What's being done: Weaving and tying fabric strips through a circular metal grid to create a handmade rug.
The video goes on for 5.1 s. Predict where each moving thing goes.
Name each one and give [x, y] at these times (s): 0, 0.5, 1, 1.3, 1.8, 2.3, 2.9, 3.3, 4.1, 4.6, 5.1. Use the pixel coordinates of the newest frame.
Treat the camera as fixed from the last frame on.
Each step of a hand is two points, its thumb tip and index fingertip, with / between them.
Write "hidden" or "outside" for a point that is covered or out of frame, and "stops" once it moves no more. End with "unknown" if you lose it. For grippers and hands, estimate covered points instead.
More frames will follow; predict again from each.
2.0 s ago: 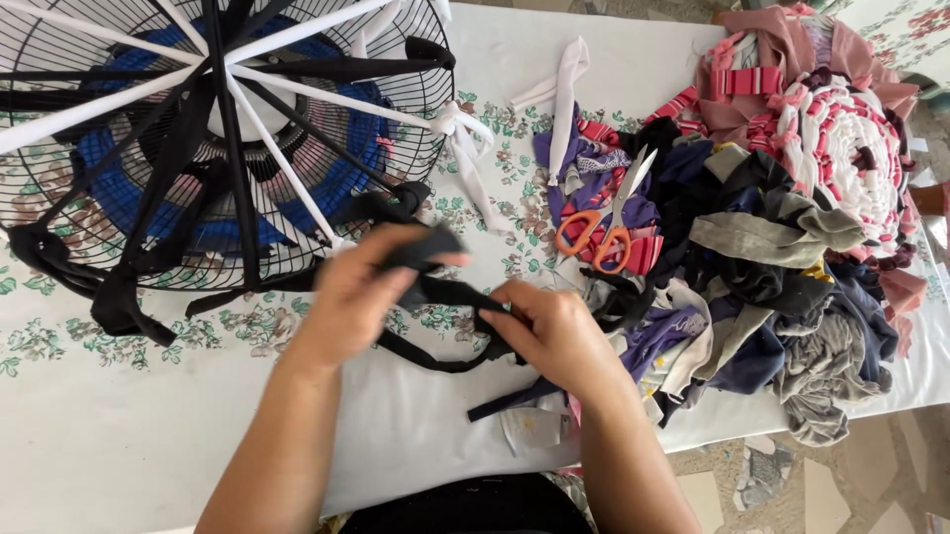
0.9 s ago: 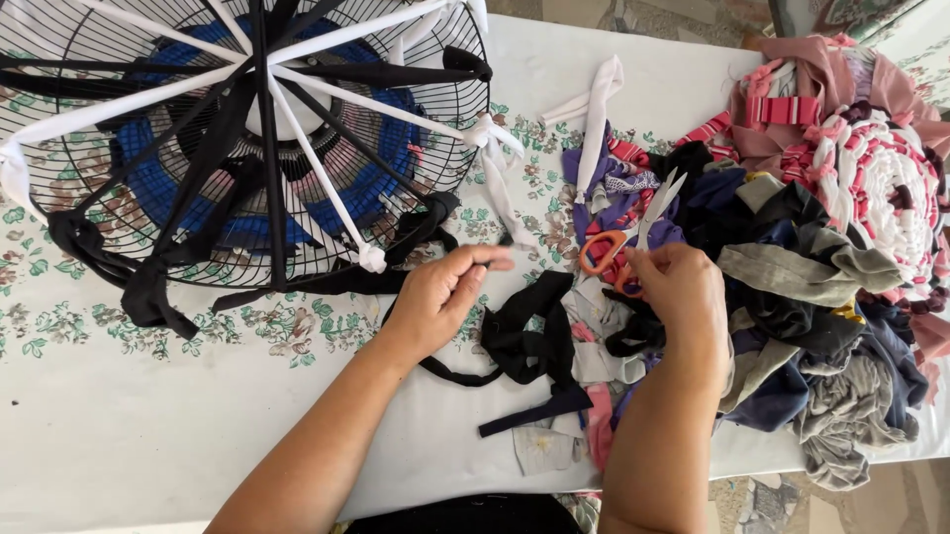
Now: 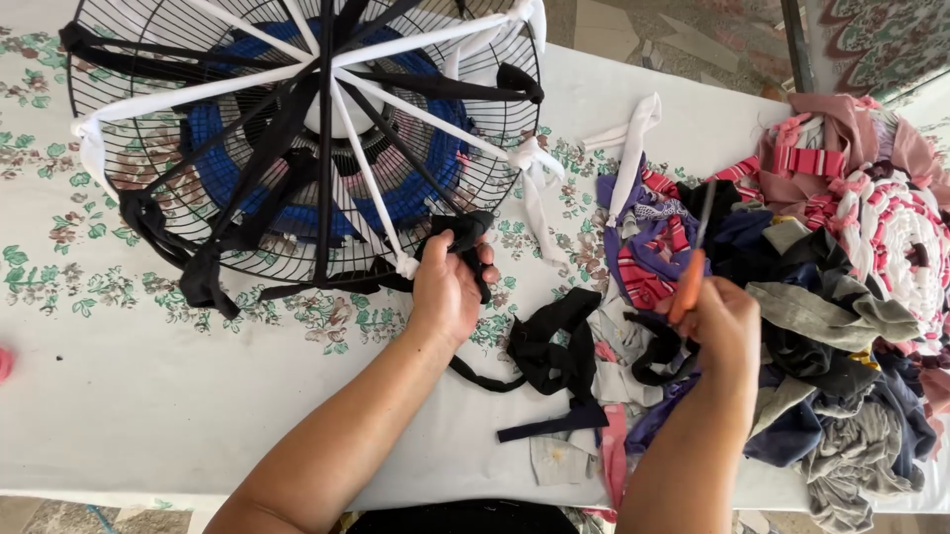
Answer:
orange-handled scissors: [695, 261] [685, 215] [625, 230] [630, 231] [621, 234] [617, 235] [634, 237] [627, 236] [629, 231] [618, 237] [589, 245]
round wire fan grid with fabric spokes: [319, 104] [287, 104] [280, 112] stops
narrow black fabric strip: [472, 377] [472, 377] [442, 301] [529, 283] [526, 292] [527, 298] [534, 297] [533, 282] [515, 283] [525, 290] [513, 254]
left hand: [447, 232]/[476, 227] [439, 219]/[477, 215] [530, 294]/[535, 242] [546, 291]/[545, 255] [529, 272]/[525, 267] [536, 281]/[520, 267] [542, 288]/[541, 271] [533, 285]/[529, 257] [516, 274]/[521, 269] [542, 295]/[540, 253] [515, 260]/[516, 263]
right hand: [687, 277]/[674, 297] [661, 237]/[650, 236] [559, 280]/[574, 254] [571, 275]/[584, 253] [559, 282]/[574, 257] [552, 284]/[571, 260] [562, 281]/[584, 252] [557, 284]/[577, 254] [564, 276]/[582, 255] [552, 292]/[571, 272] [566, 296]/[567, 283]

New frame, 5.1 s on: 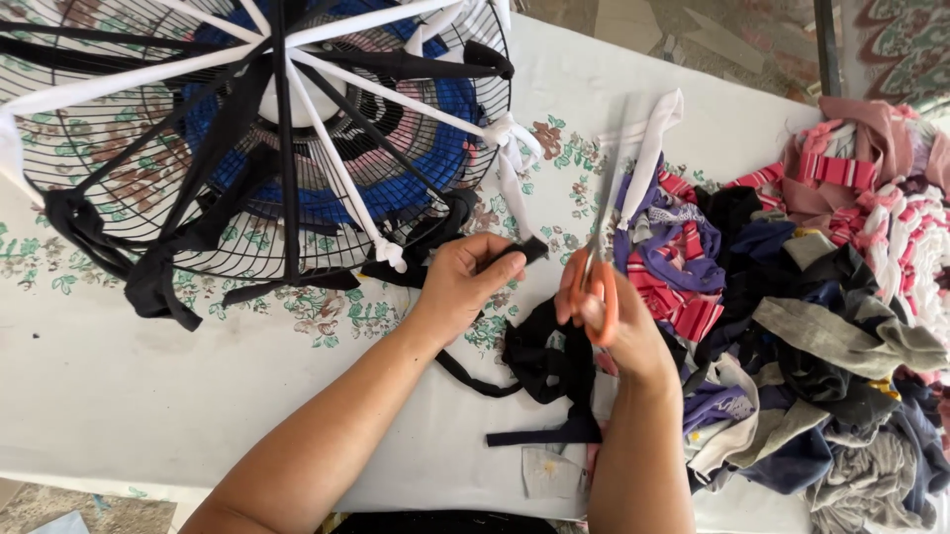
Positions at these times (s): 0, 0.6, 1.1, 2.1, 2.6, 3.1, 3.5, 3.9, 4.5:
orange-handled scissors: [600, 249] [552, 304] [552, 312] [562, 311] [633, 243] [622, 249] [632, 244] [646, 244] [632, 246]
narrow black fabric strip: [520, 254] [485, 226] [501, 253] [488, 254] [521, 292] [529, 301] [529, 302] [538, 304] [547, 282]
left hand: [520, 260]/[522, 264] [488, 230]/[494, 237] [516, 259]/[510, 270] [511, 256]/[504, 272] [547, 300]/[527, 287] [551, 312]/[533, 294] [549, 311]/[542, 296] [555, 319]/[552, 305] [543, 286]/[530, 288]
right hand: [572, 302]/[574, 288] [566, 385]/[556, 350] [552, 368]/[563, 358] [569, 355]/[584, 362] [579, 280]/[588, 276] [565, 302]/[581, 286] [570, 296]/[586, 278] [580, 288]/[598, 273] [553, 303]/[580, 281]

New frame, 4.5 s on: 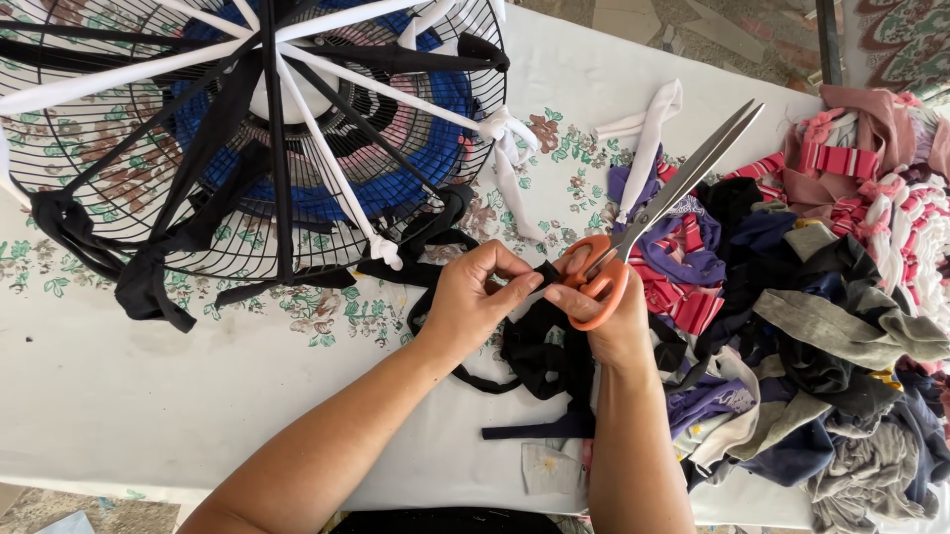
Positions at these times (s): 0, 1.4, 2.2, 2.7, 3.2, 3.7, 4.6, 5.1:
orange-handled scissors: [626, 237] [539, 287] [540, 298] [546, 297] [672, 228] [684, 239] [804, 277] [752, 249]
wide black fabric strip: [545, 353] [545, 353] [545, 353] [545, 353] [550, 327] [564, 301] [578, 274] [567, 275]
narrow black fabric strip: [540, 276] [486, 231] [475, 245] [477, 240] [424, 282] stops
left hand: [537, 280]/[523, 282] [491, 238]/[493, 241] [501, 247]/[496, 255] [499, 242]/[496, 247] [539, 325]/[525, 294] [550, 308]/[550, 289] [488, 283]/[484, 287] [424, 237]/[441, 219]
right hand: [547, 296]/[574, 273] [541, 370]/[535, 329] [542, 360]/[555, 342] [548, 359]/[563, 344] [615, 254]/[623, 257] [600, 281]/[622, 264] [726, 256]/[755, 265] [678, 245]/[702, 250]

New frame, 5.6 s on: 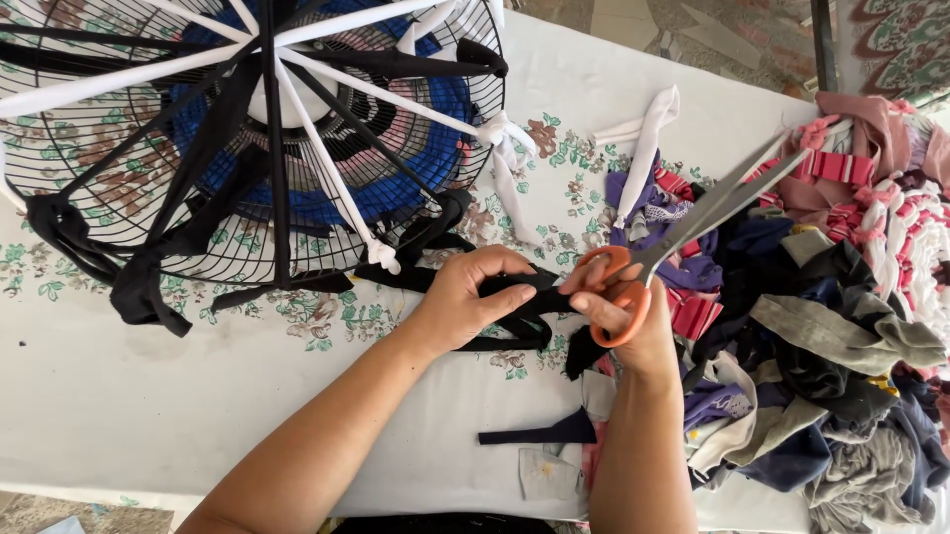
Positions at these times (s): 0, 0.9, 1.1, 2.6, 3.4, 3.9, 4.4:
orange-handled scissors: [650, 258] [543, 289] [535, 296] [546, 311] [594, 238] [587, 234] [597, 240]
wide black fabric strip: [546, 297] [503, 310] [496, 312] [497, 310] [505, 307] stops
narrow black fabric strip: [419, 276] [419, 276] [419, 276] hidden [485, 261] [494, 268] [528, 281]
left hand: [531, 296]/[535, 283] [470, 230]/[476, 225] [467, 227]/[471, 226] [490, 243]/[490, 245] [462, 258]/[466, 250] [473, 276]/[488, 262] [524, 280]/[538, 269]
right hand: [581, 297]/[599, 283] [541, 342]/[527, 317] [531, 356]/[528, 330] [544, 340]/[544, 351] [565, 259]/[560, 272] [546, 268]/[553, 259] [546, 275]/[550, 268]

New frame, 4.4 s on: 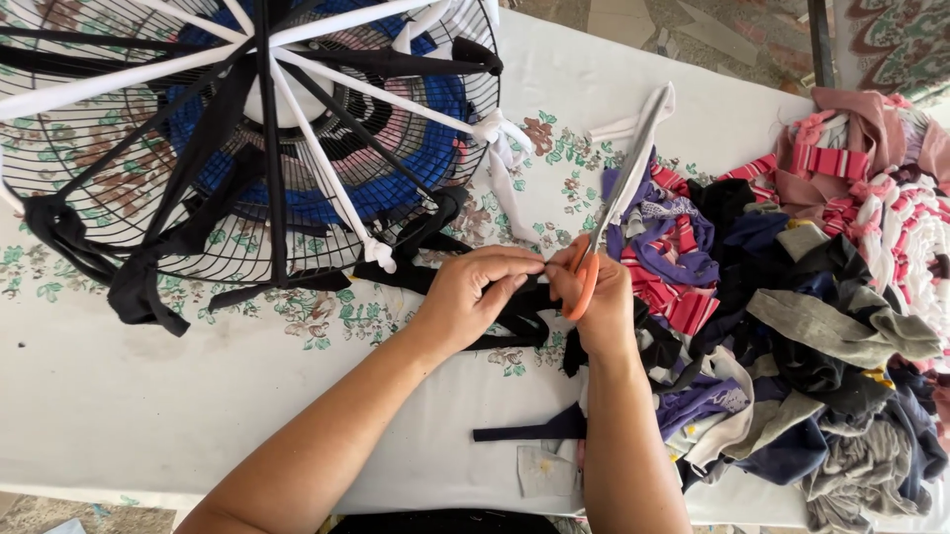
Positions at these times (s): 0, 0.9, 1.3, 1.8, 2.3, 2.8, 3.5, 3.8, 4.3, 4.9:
orange-handled scissors: [597, 237] [526, 301] [531, 299] [532, 295] [534, 295] [618, 237] [590, 235] [586, 233] stops
wide black fabric strip: [525, 304] [525, 304] [525, 304] [525, 304] [525, 304] [525, 302] [509, 303] [506, 301] [517, 308] [517, 309]
narrow black fabric strip: [528, 279] [473, 239] [474, 240] [475, 240] [476, 240] [398, 275] [398, 275] [398, 275] [412, 277] [499, 280]
left hand: [524, 278]/[538, 266] [486, 234]/[468, 214] [491, 238]/[467, 221] [490, 236]/[465, 221] [493, 238]/[468, 222] [503, 277]/[489, 264] [503, 254]/[510, 268] [510, 261]/[520, 274] [523, 278]/[525, 285] [531, 287]/[524, 282]
right hand: [546, 272]/[550, 266] [543, 363]/[516, 343] [539, 359]/[535, 352] [551, 348]/[552, 357] [550, 352]/[555, 359] [592, 256]/[604, 272] [586, 270]/[622, 254] [583, 271]/[619, 241] [541, 294]/[545, 282] [548, 291]/[555, 282]

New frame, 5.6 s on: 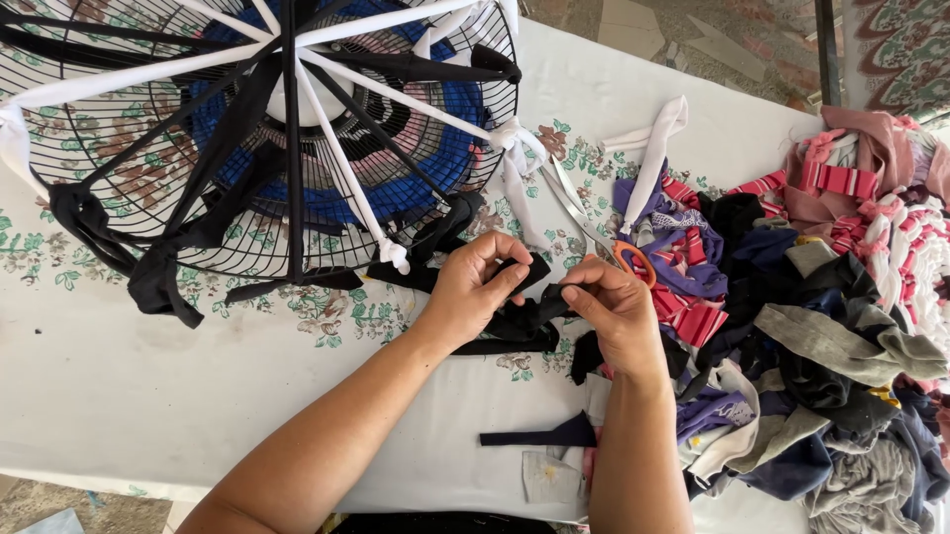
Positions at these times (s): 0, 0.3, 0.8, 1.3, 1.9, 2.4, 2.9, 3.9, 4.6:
wide black fabric strip: [546, 306] [541, 312] [537, 312] [532, 307] [527, 310] [530, 313] [528, 315] [528, 313] [536, 311]
left hand: [528, 269]/[527, 263] [532, 277]/[535, 272] [526, 269]/[522, 264] [522, 262]/[516, 258] [529, 275]/[534, 274] [533, 288]/[541, 279] [535, 276]/[527, 262] [530, 275]/[529, 270] [537, 287]/[525, 279]
right hand: [568, 292]/[568, 284] [560, 307]/[561, 296] [552, 313]/[554, 302] [545, 300]/[553, 292] [537, 290]/[541, 263] [549, 278]/[553, 276] [548, 281]/[554, 283] [543, 278]/[545, 277] [560, 277]/[554, 271]

